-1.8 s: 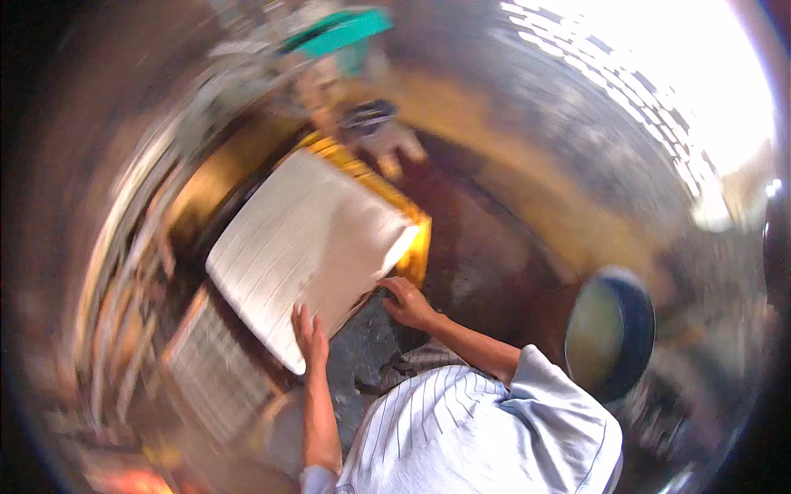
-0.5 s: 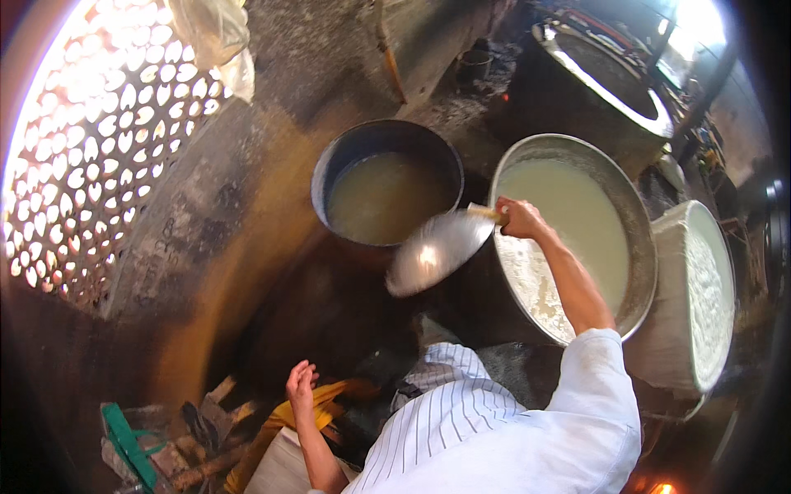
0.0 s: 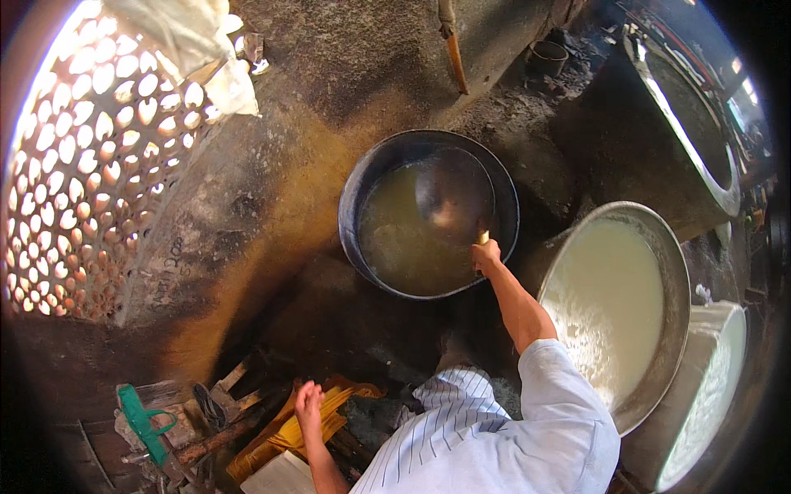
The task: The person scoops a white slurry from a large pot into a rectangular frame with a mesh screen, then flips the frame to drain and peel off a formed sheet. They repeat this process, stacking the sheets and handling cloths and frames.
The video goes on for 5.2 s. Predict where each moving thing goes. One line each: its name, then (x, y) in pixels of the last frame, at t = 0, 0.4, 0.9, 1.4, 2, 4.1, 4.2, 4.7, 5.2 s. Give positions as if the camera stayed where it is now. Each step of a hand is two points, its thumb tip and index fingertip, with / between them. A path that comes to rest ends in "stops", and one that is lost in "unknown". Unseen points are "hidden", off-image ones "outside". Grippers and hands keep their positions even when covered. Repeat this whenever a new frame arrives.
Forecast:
metal scoop with wooden handle: (454, 195) (440, 230) (412, 232) (442, 223) (612, 272) (319, 275) (322, 282) (386, 196) (458, 224)
left hand: (314, 389)/(313, 384) (325, 397)/(323, 395) (369, 292)/(368, 282) (398, 281)/(405, 261) (556, 318)/(568, 298) (301, 301)/(291, 291) (305, 309)/(296, 297) (375, 256)/(361, 239) (340, 438)/(341, 435)
right hand: (476, 247)/(479, 251) (446, 277)/(444, 276) (405, 285)/(408, 286) (497, 304)/(478, 307) (652, 333)/(659, 315) (604, 334)/(606, 326) (603, 325)/(607, 319) (399, 270)/(396, 275) (468, 242)/(469, 248)

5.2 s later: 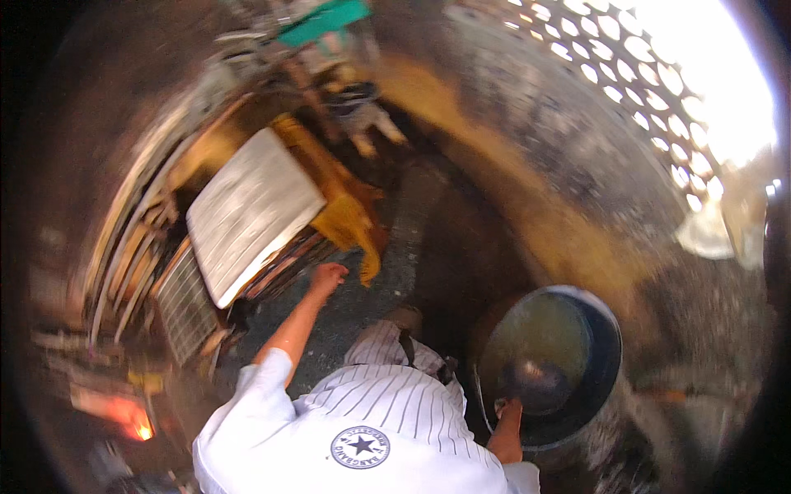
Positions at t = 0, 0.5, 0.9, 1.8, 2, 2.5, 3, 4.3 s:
metal scoop with wooden handle: (534, 385) (561, 361) (575, 308) (361, 202) (402, 212) (484, 314) (514, 319) hidden
white square tofu slab: (253, 212) (253, 212) (253, 212) (253, 212) (253, 212) (253, 212) (253, 212) (207, 216)
left hand: (343, 273)/(345, 272) (333, 308)/(333, 305) (321, 214)/(316, 196) (313, 212)/(317, 200) (278, 212)/(272, 195) (267, 235)/(257, 219) (250, 269)/(238, 264) (219, 295)/(226, 297)
right hand: (516, 393)/(510, 393) (529, 383)/(526, 385) (539, 355)/(537, 355) (357, 273)/(368, 268) (397, 286)/(410, 280) (529, 341)/(538, 317) (544, 338)/(543, 318) (291, 213)/(283, 195)

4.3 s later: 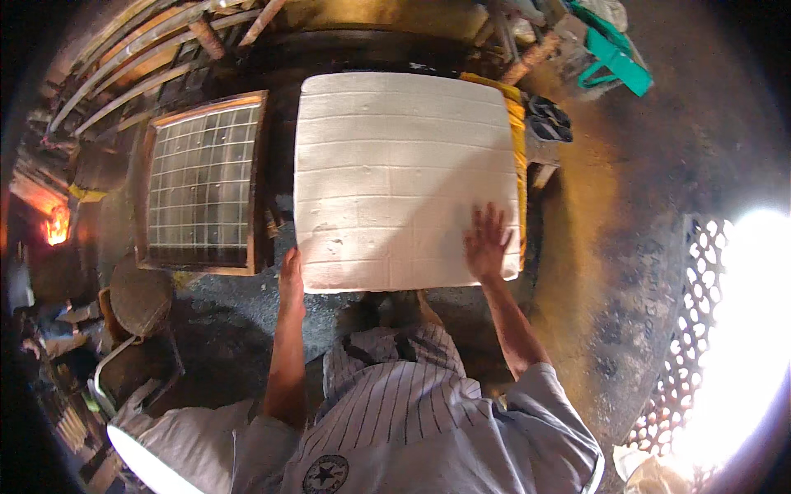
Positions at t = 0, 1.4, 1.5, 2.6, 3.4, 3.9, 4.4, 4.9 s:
white square tofu slab: (405, 182) (361, 199) (352, 202) (83, 270) (57, 153) (74, 95) (91, 75) (77, 77)
left hand: (298, 253)/(296, 246) (280, 191)/(271, 187) (269, 193)/(258, 189) (61, 302)/(67, 307) (39, 168)/(43, 168) (62, 99)/(66, 104) (79, 82)/(81, 86) (72, 65)/(74, 61)
right hand: (468, 235)/(479, 209) (497, 175)/(503, 168) (492, 173)/(497, 166) (95, 196)/(104, 192) (84, 105)/(89, 102) (98, 62)/(105, 57) (113, 47)/(120, 47) (106, 141)/(112, 139)

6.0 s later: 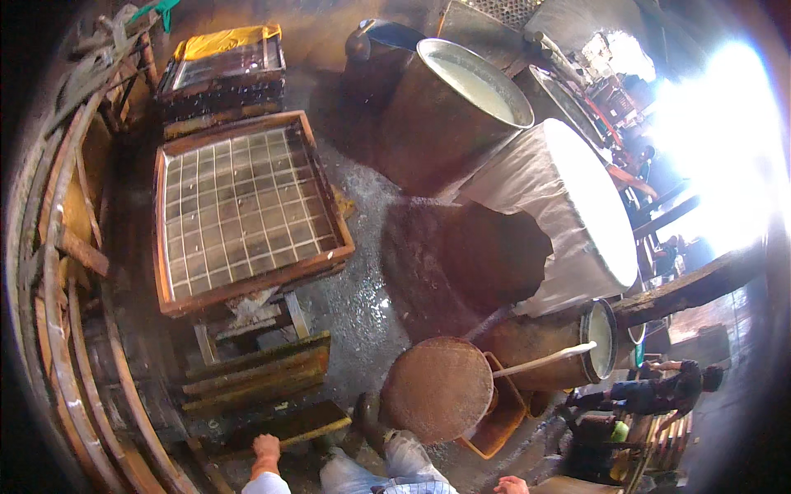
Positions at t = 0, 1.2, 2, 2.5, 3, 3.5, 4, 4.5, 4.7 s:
metal scoop with wooden handle: (360, 46) (360, 46) (360, 46) (360, 46) (357, 43) (354, 12) (461, 35) (456, 51) (446, 59)
narrow yellowish wooden plank: (284, 427) (364, 183) (319, 181) hidden hidden hidden hidden hidden hidden
left hand: (273, 446)/(272, 443) (369, 221)/(360, 224) (330, 193)/(319, 201) (322, 112)/(322, 118) (299, 77)/(300, 81) (294, 38)/(291, 43) (353, 31)/(352, 36) (340, 34)/(338, 37) (341, 35)/(339, 38)
right hand: (501, 481)/(496, 479) (499, 200)/(496, 200) (416, 82)/(413, 85) (383, 35)/(381, 34) (366, 40)/(364, 41) (376, 17)/(378, 18) (433, 30)/(431, 32) (440, 43)/(438, 43) (430, 49)/(428, 49)

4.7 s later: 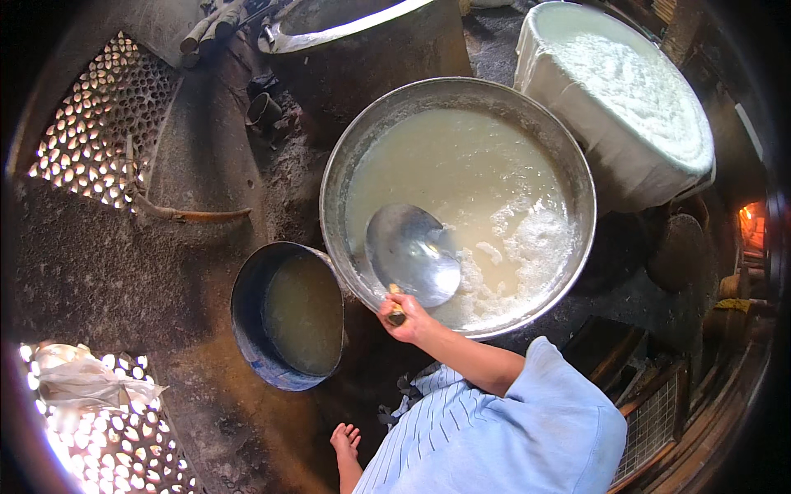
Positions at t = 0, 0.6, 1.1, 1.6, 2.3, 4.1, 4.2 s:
metal scoop with wooden handle: (413, 256) (523, 229) (457, 184) (457, 251) (477, 201) (436, 316) (438, 324)
left hand: (342, 426)/(342, 422) (387, 418)/(388, 414) (392, 430)/(393, 427) (405, 392)/(402, 388) (414, 406)/(411, 401) outside outside
right hand: (387, 293)/(394, 300) (507, 259)/(511, 262) (459, 225)/(463, 225) (481, 292)/(485, 292) (489, 253)/(492, 254) (433, 276)/(413, 290) (427, 292)/(409, 297)

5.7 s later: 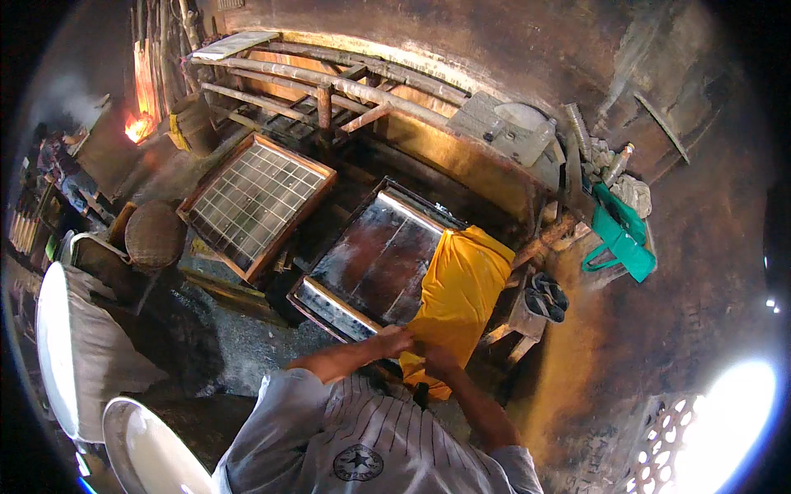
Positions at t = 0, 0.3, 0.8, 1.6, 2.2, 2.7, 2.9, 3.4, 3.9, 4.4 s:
yellow cloth: (457, 303) (458, 301) (478, 322) (665, 303) (283, 166) (252, 189) (252, 189) (252, 189) hidden hidden
dark wooden press board: (377, 266) (377, 266) (377, 266) (377, 266) (377, 266) (386, 316) (387, 320) (363, 287) (262, 211) (255, 213)
left hand: (402, 351)/(407, 346) (401, 364)/(404, 357) (473, 439)/(476, 437) unknown
right hand: (425, 361)/(417, 348) (426, 379)/(428, 365) (440, 425)/(465, 425) (470, 404)/(502, 412) (237, 128)/(256, 100) (404, 359)/(417, 357) (401, 341)/(410, 338) (377, 316)/(384, 316) (327, 255)/(330, 255) (304, 270)/(307, 265)

